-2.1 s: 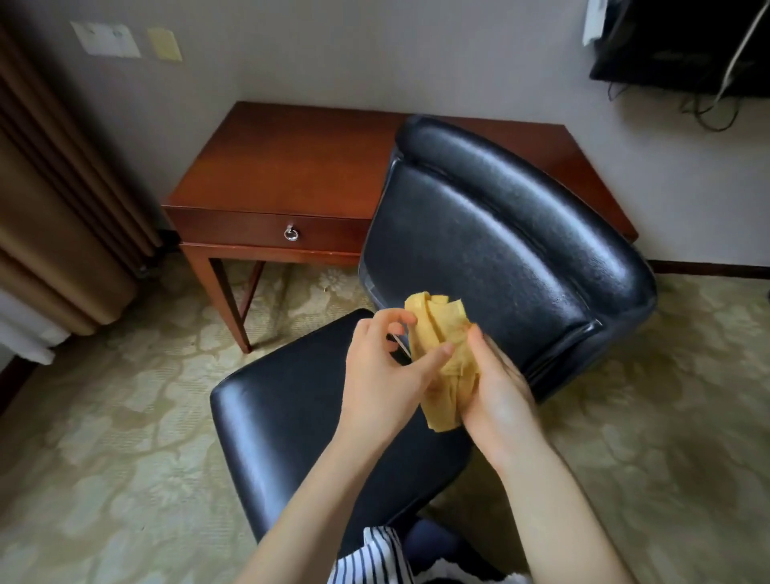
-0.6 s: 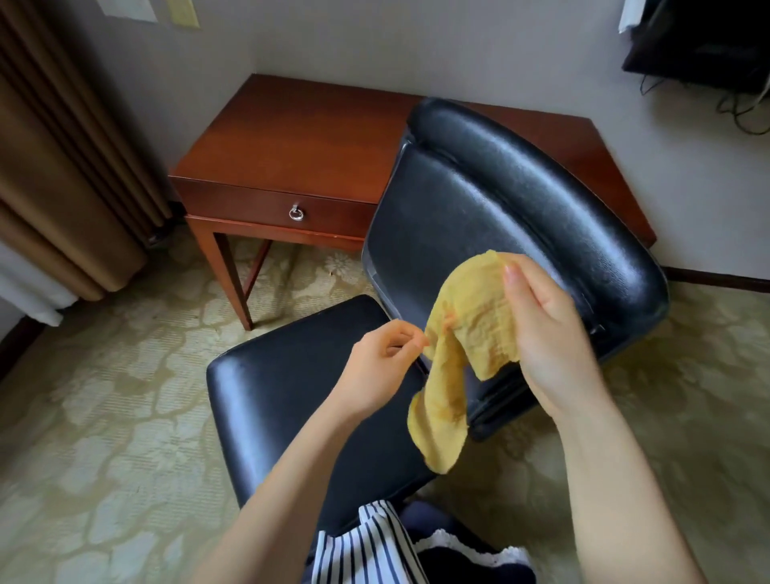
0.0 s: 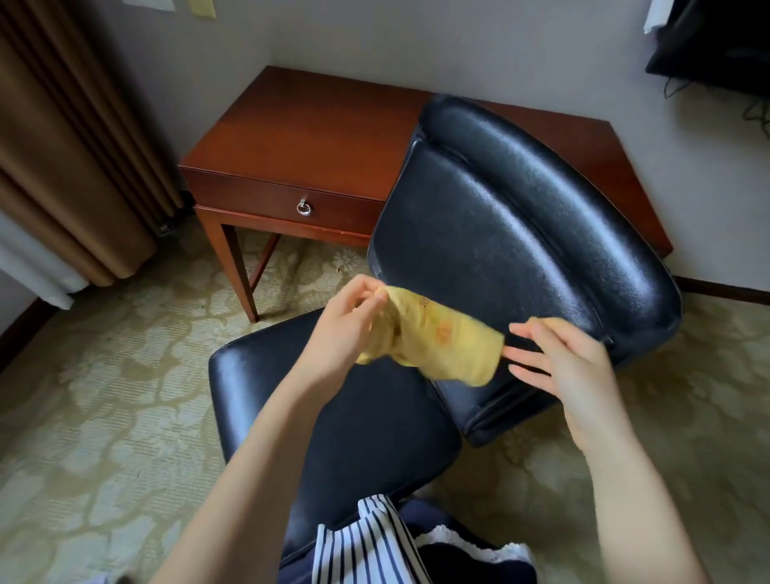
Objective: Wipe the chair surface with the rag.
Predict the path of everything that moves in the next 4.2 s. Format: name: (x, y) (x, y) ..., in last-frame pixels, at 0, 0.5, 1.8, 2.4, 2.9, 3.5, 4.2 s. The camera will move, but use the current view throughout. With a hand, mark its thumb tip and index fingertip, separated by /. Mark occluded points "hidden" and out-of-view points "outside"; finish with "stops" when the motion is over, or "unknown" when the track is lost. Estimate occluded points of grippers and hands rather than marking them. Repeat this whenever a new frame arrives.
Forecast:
yellow rag: (431, 337) (421, 337) (432, 180) (382, 263) (433, 305) (400, 257) (430, 296)
left hand: (388, 293)/(394, 307) (401, 259)/(407, 267) (342, 284)/(349, 276) (346, 313)/(354, 299) (376, 309)/(377, 291) (424, 331)/(421, 302) (460, 367)/(437, 333)
right hand: (531, 321)/(512, 323) (449, 286)/(380, 293) (428, 198)/(420, 179) (373, 289)/(374, 284) (441, 324)/(424, 321) (399, 285)/(395, 278) (418, 311)/(415, 307)

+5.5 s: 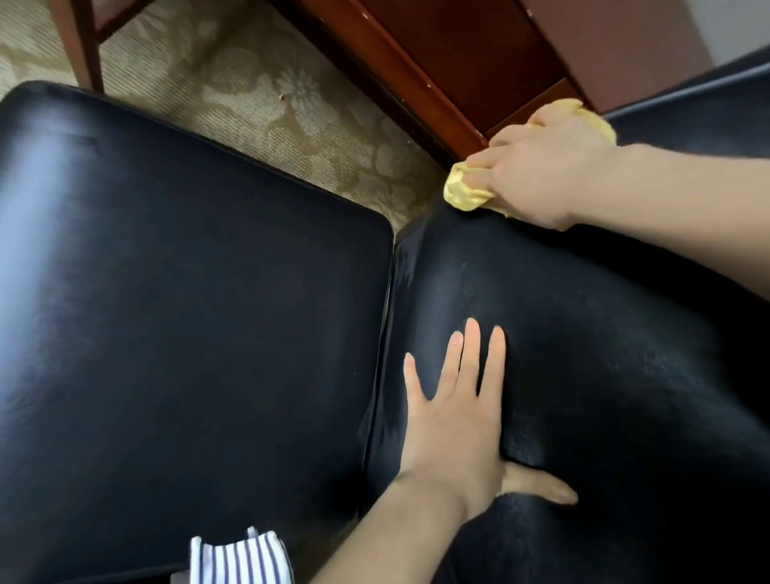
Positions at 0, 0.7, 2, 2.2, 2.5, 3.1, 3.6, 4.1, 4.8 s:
yellow rag: (523, 159) (585, 172) (448, 174) (422, 259) (459, 418) (532, 235) (380, 129) (381, 202) (426, 209)
left hand: (572, 488)/(490, 319) (416, 316)/(448, 234) (342, 244)/(394, 185) (364, 259)/(413, 197) (425, 341)/(458, 252) (456, 355)/(442, 260) (429, 341)/(439, 258) (406, 341)/(440, 267) (299, 325)/(349, 254)
right hand: (495, 182)/(486, 187) (550, 198)/(533, 152) (418, 216)/(405, 169) (391, 305)/(383, 268) (429, 466)/(420, 433) (508, 249)/(483, 220) (373, 191)/(366, 162) (380, 266)/(372, 243) (399, 254)/(397, 214)

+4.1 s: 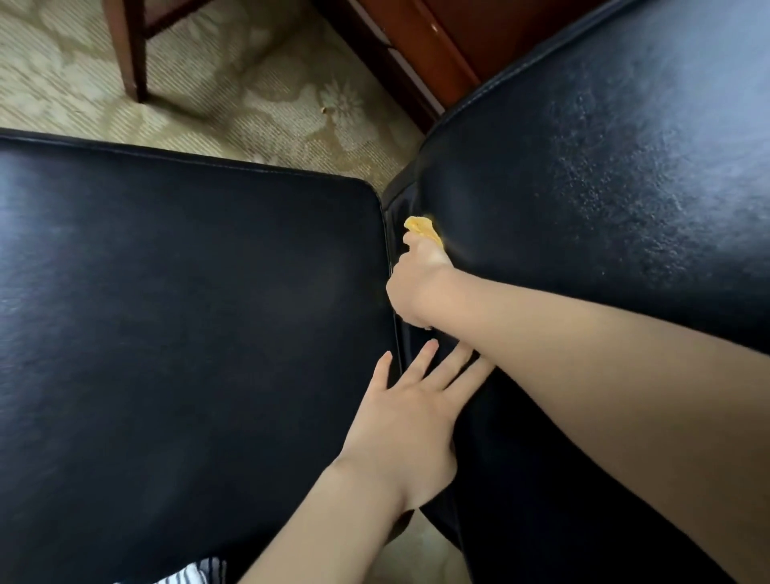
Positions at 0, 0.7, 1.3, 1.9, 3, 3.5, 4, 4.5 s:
yellow rag: (422, 237) (482, 258) (435, 549) outside (494, 514) outside hidden hidden
black leather swivel chair: (493, 337) (493, 337) (493, 337) (493, 337) (493, 337) (493, 337) (463, 333) (439, 340)
left hand: (440, 418)/(494, 333) (311, 398)/(387, 311) (327, 583)/(375, 496) outside/(480, 513) (487, 551)/(527, 442) outside unknown
right hand: (412, 311)/(405, 282) (442, 308)/(444, 259) outside/(405, 548) outside outside/(438, 508) outside unknown

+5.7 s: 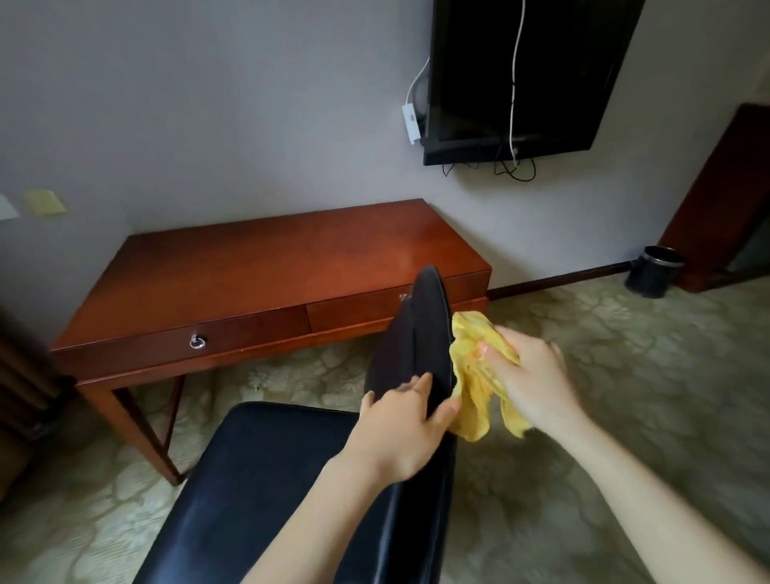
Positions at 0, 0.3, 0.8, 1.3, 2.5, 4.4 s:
yellow rag: (481, 373) (454, 361) (425, 460) outside outside outside
black leather swivel chair: (379, 464) (354, 487) (297, 560) outside (241, 582) (305, 583)
left hand: (453, 392)/(428, 363) (435, 492)/(418, 413) outside/(319, 555) outside outside outside
right hand: (480, 339)/(471, 330) (448, 332)/(441, 321) (426, 433)/(417, 413) outside outside/(423, 580) outside

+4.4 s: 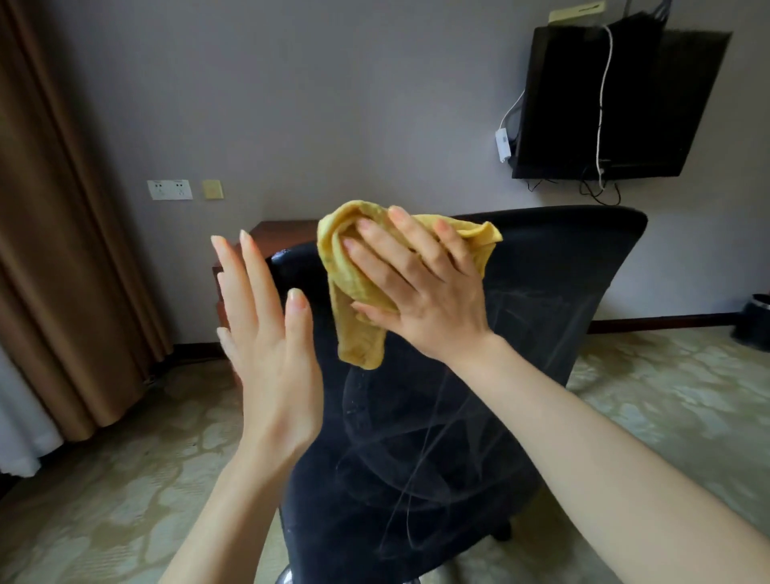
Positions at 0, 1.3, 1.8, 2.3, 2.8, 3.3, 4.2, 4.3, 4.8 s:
yellow rag: (391, 265) (276, 296) (363, 306) (313, 272) (298, 336) (362, 393) (315, 313) (321, 340) (430, 352)
black leather swivel chair: (439, 397) (393, 391) (382, 417) (363, 418) (382, 393) (403, 406) (396, 385) (397, 386) (413, 405)
left hand: (289, 286)/(238, 225) (147, 338)/(169, 304) (233, 359)/(255, 358) (228, 385)/(258, 368) (183, 397)/(242, 380) (206, 379)/(208, 346) (199, 362)/(229, 328) (200, 357)/(232, 324) (233, 375)/(209, 378)
right hand: (349, 286)/(349, 229) (251, 326)/(205, 305) (348, 327)/(295, 321) (255, 273)/(241, 235) (253, 365)/(229, 350) (347, 405)/(311, 408) (278, 327)/(240, 314) (289, 354)/(246, 344) (419, 364)/(376, 368)

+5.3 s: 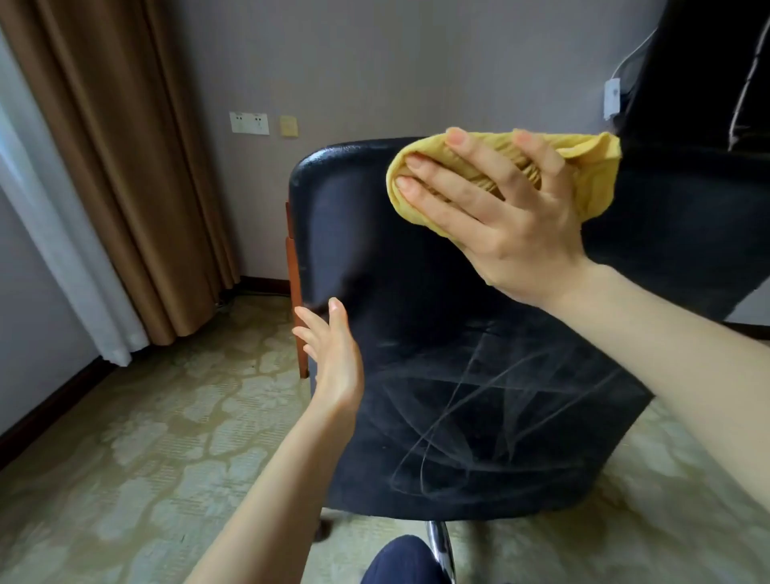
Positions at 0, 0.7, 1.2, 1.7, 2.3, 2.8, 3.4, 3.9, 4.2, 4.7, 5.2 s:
yellow rag: (505, 181) (496, 331) (547, 200) (470, 302) (626, 226) (474, 284) (678, 310) (542, 329) (545, 384) (697, 289) (577, 364)
black leather swivel chair: (487, 343) (471, 357) (481, 351) (480, 346) (464, 348) (489, 333) (495, 354) (506, 332) (490, 341) (477, 354) (472, 344)
left hand: (326, 298)/(296, 302) (410, 220)/(394, 142) (458, 84)/(426, 146) (430, 90)/(395, 150) (445, 103)/(482, 69) (438, 106)/(473, 67) (527, 161)/(560, 109) (603, 157)/(618, 128) (563, 159)/(589, 131) (513, 163)/(540, 126) (498, 174)/(519, 124)
right hand: (450, 191)/(409, 167) (478, 339)/(437, 329) (480, 198)/(448, 170) (448, 304)/(410, 291) (566, 215)/(537, 189) (444, 290)/(412, 271) (622, 305)/(586, 290) (506, 333)/(474, 314) (520, 395)/(489, 386) (628, 281)/(590, 262) (534, 362)/(503, 346)

